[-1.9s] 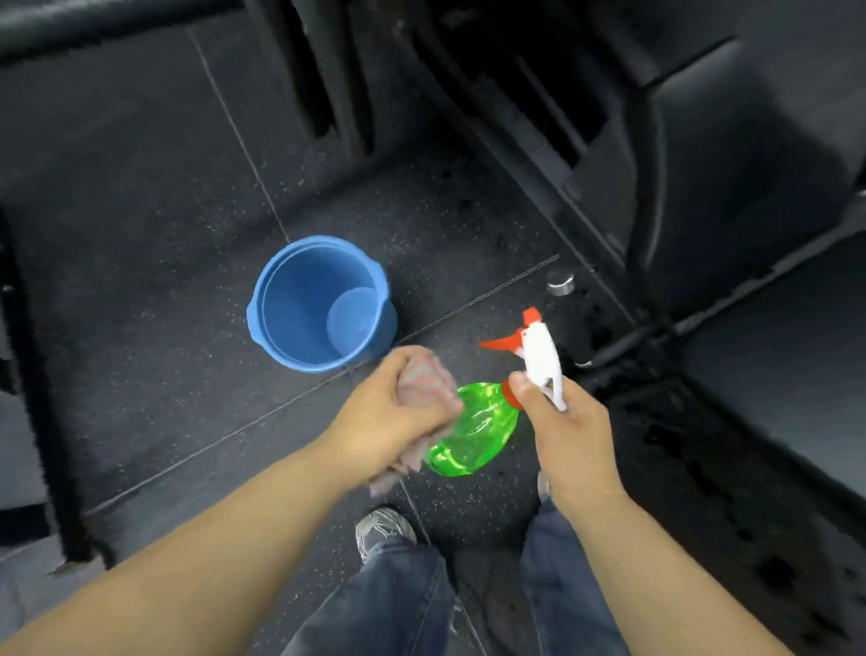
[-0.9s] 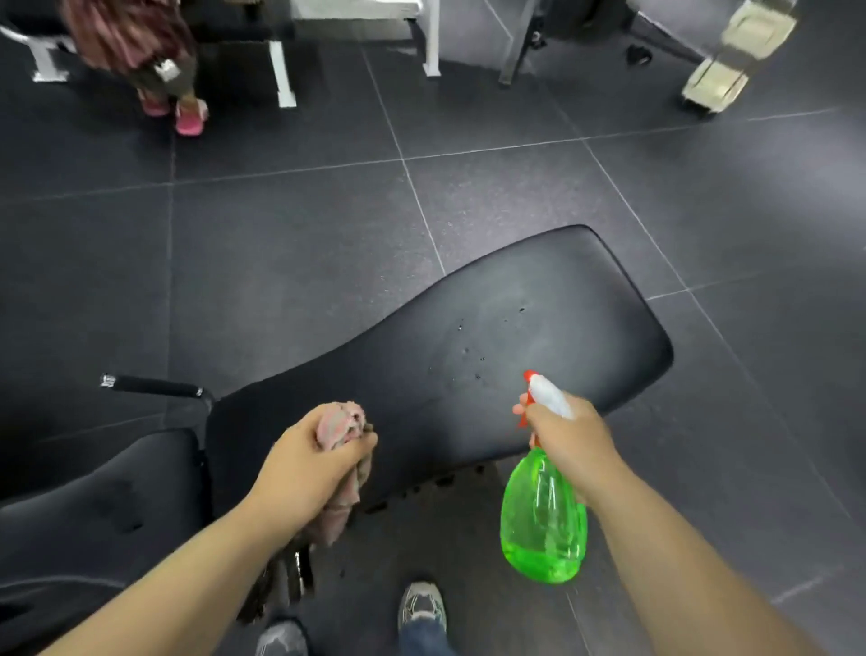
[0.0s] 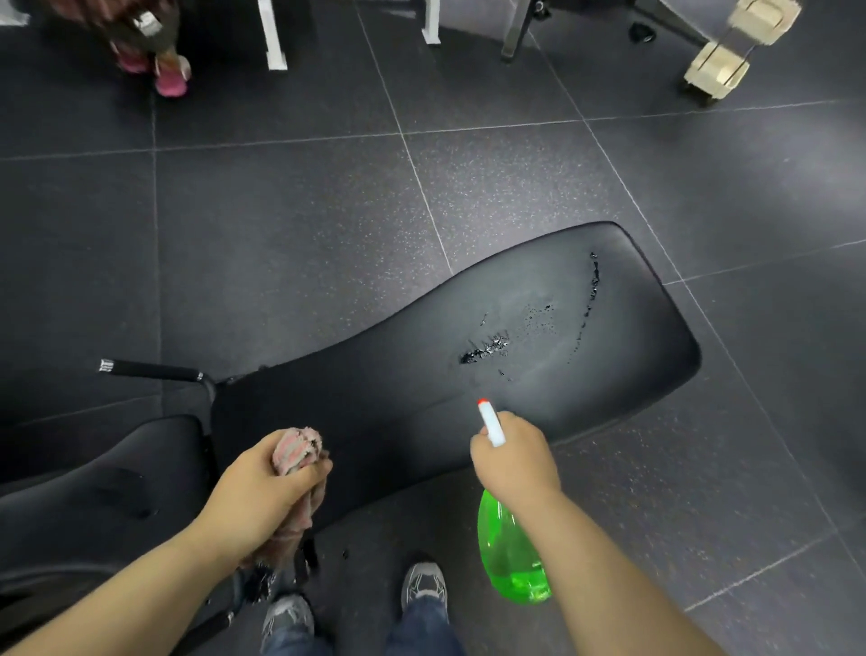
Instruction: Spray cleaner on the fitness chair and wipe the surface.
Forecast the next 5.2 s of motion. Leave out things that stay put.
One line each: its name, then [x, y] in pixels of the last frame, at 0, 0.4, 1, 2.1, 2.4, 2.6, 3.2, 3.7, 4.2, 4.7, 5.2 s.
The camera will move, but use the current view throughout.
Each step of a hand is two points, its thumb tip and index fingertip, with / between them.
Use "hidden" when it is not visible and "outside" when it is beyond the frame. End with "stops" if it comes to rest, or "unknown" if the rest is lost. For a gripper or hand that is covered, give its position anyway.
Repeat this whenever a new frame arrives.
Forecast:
green spray bottle with white and red trigger: [509, 530] [489, 521] [391, 594] [277, 641] outside outside outside outside hidden hidden hidden
pink striped cleaning cloth: [296, 480] [227, 530] [122, 584] outside outside outside outside outside outside [395, 547] [605, 361]
left hand: [331, 460]/[325, 452] [263, 507]/[253, 508] [161, 553]/[147, 561] [37, 619]/[22, 617] outside/[51, 650] outside outside outside outside [369, 555]/[373, 545] [514, 401]/[520, 390]
right hand: [488, 431]/[487, 438] [469, 436]/[468, 440] [365, 507]/[363, 512] [218, 572]/[236, 558] [190, 633]/[196, 607] outside/[143, 627] outside outside outside [414, 540]/[388, 526] [584, 408]/[569, 379]

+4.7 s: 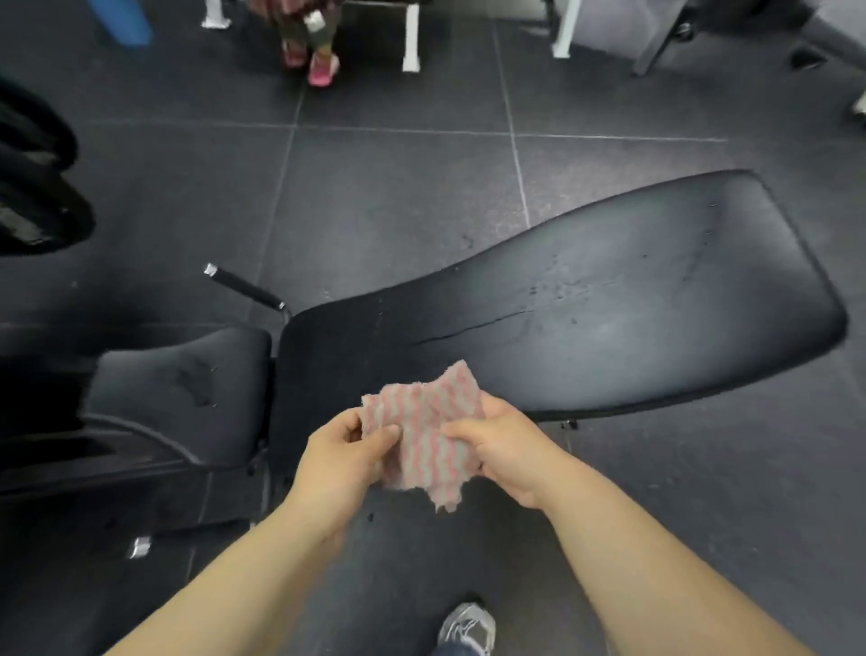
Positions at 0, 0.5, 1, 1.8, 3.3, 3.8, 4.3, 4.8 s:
pink striped cleaning cloth: [425, 433] [711, 323] [729, 189] [763, 297] [695, 237] [664, 274] [682, 323] [747, 331]
left hand: [396, 432]/[403, 424] [589, 337]/[598, 328] [634, 276]/[628, 237] [635, 274]/[623, 221] [705, 245]/[701, 213] [673, 291]/[672, 262] [696, 345]/[690, 313] [789, 347]/[748, 312]
right hand: [447, 434]/[422, 409] [675, 369]/[661, 341] [682, 206]/[689, 185] [709, 321]/[712, 292] [769, 210]/[778, 200] [769, 210]/[772, 206] [768, 213]/[767, 206] [798, 190]/[733, 225]

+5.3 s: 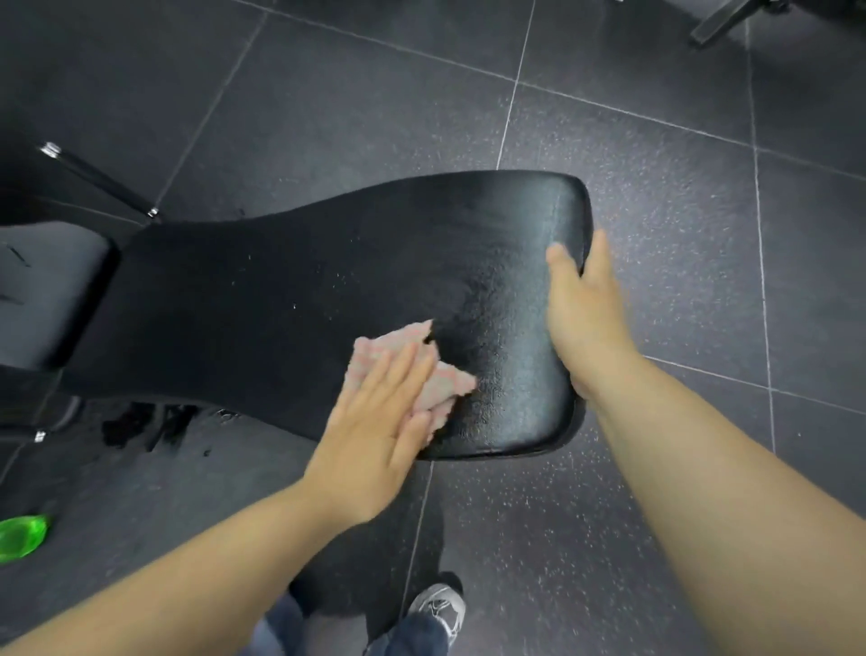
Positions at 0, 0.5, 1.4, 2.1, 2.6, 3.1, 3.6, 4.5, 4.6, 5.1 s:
pink striped cleaning cloth: [406, 379] [361, 387] [323, 272] [342, 308] [360, 318] [300, 312] [240, 314] [230, 259] [235, 256] [218, 243]
left hand: [422, 402]/[429, 348] [371, 425]/[382, 371] [321, 241]/[345, 244] [258, 348]/[227, 340] [259, 350]/[230, 342] [207, 365]/[182, 358] [194, 368]/[161, 357] [163, 390]/[144, 377] [168, 392]/[138, 380] [147, 379]/[130, 379]
right hand: [542, 240]/[568, 243] [516, 265]/[530, 217] [427, 222]/[412, 199] [325, 359]/[319, 321] [359, 364]/[331, 334] [283, 343]/[266, 328] [228, 336]/[223, 312] [224, 274]/[209, 258] [231, 283]/[225, 274] [206, 255]/[218, 247]

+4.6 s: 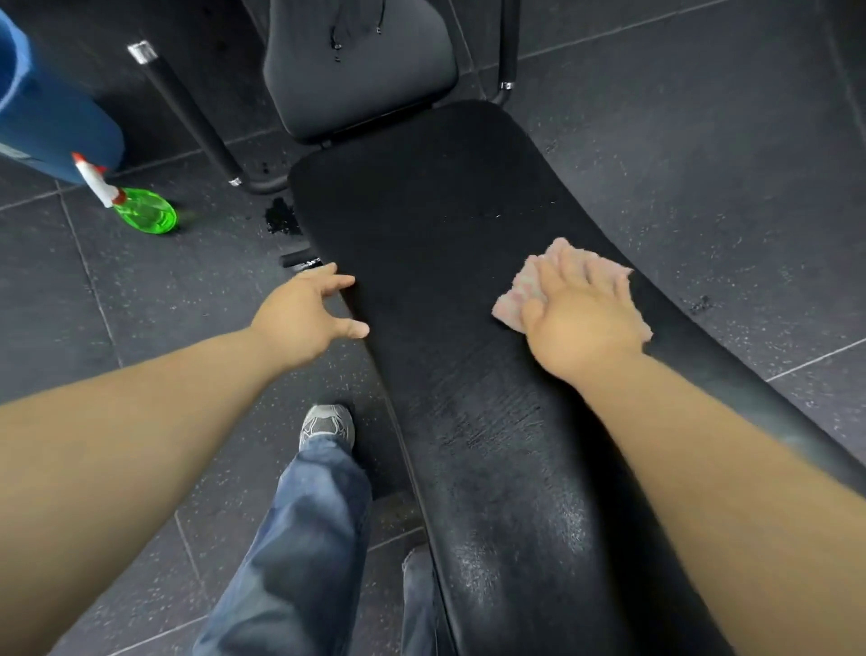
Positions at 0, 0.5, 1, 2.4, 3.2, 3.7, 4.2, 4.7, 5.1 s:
pink striped cleaning cloth: [568, 291] [573, 262] [623, 321] [388, 233] [448, 220] [444, 203] [489, 207] [477, 206] [561, 201]
left hand: [365, 330]/[352, 279] [363, 300]/[348, 269] [366, 307]/[347, 304] [418, 227]/[425, 216] [483, 218]/[496, 204] [478, 230]/[481, 178] [516, 204]/[524, 188] [482, 226]/[514, 217] [588, 216]/[615, 219]
right hand: [534, 317]/[531, 284] [552, 267]/[560, 255] [607, 331]/[594, 278] [560, 297]/[550, 261] [567, 286]/[558, 256] [637, 268]/[600, 269] [661, 272]/[648, 298] [636, 270]/[631, 289] [598, 287]/[619, 264]

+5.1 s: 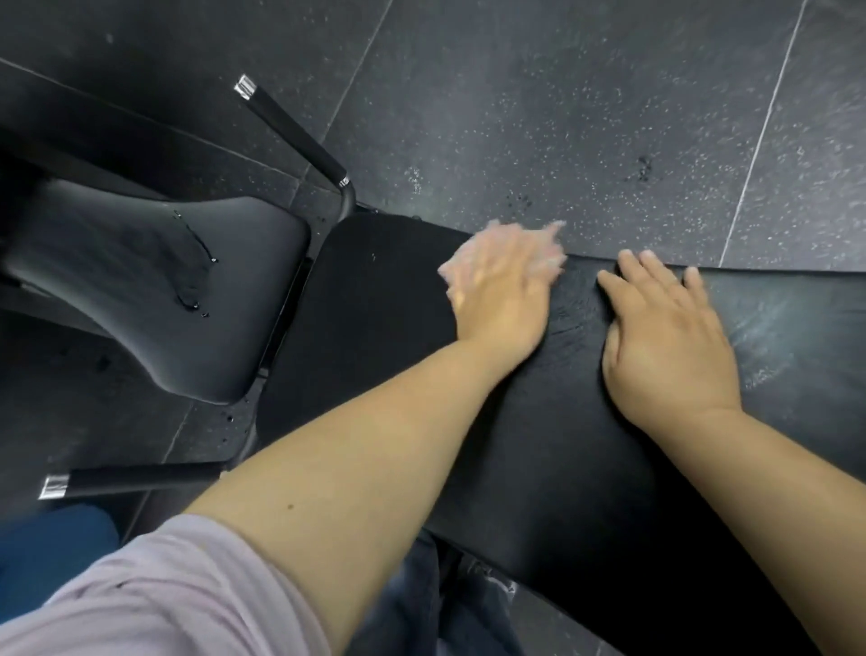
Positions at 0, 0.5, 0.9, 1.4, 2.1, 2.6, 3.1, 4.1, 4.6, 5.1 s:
pink striped cleaning cloth: [503, 260] [380, 335] [329, 404] [343, 441] [415, 379] [392, 238] [346, 237] [352, 299] [377, 323] [540, 345]
left hand: [543, 255]/[562, 230] [392, 308]/[381, 282] [349, 414]/[364, 377] [355, 455]/[378, 424] [420, 403]/[436, 357] [417, 231]/[424, 211] [365, 202]/[363, 209] [248, 355]/[283, 337] [275, 321]/[307, 300] [337, 348]/[371, 309]
right hand: [625, 316]/[613, 271] [596, 330]/[586, 286] [484, 420]/[482, 361] [421, 442]/[435, 386] [478, 335]/[467, 290] [472, 307]/[469, 293] [483, 310]/[485, 280] [310, 343]/[348, 296] [337, 364]/[356, 308] [459, 383]/[488, 318]

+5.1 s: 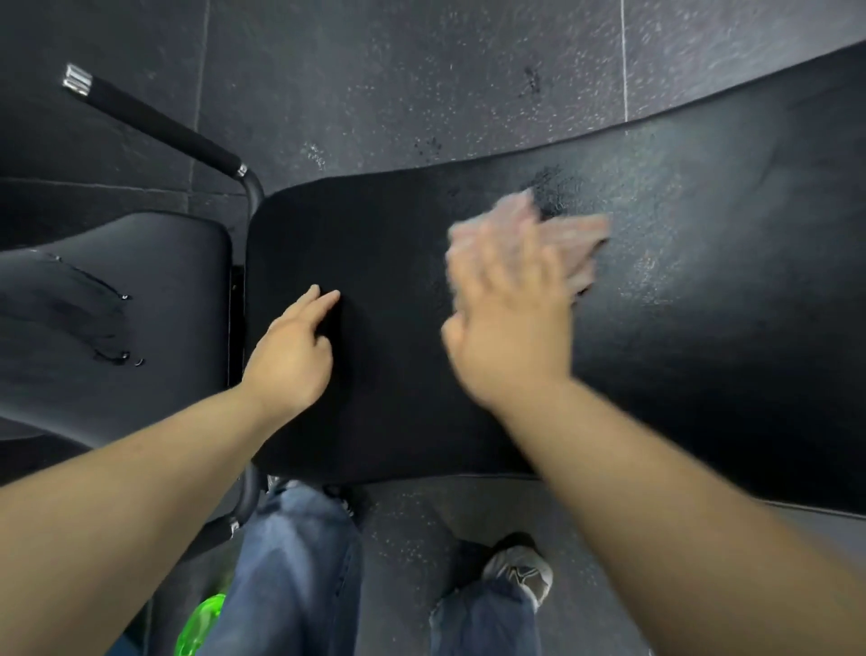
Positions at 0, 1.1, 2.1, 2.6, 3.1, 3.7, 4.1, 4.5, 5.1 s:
pink striped cleaning cloth: [525, 250] outside [392, 382] [496, 323] outside outside [375, 400] [348, 418] outside
left hand: [311, 338]/[331, 285] [653, 344]/[638, 277] [326, 418]/[321, 357] [355, 412]/[372, 353] [683, 361]/[675, 303] [550, 425]/[515, 371] [286, 452]/[272, 407] [267, 478]/[280, 425] [715, 434]/[768, 362]
right hand: [457, 321]/[462, 244] outside [361, 436]/[346, 386] [455, 382]/[456, 315] outside [811, 339]/outside [345, 457]/[328, 400] [334, 471]/[309, 423] outside

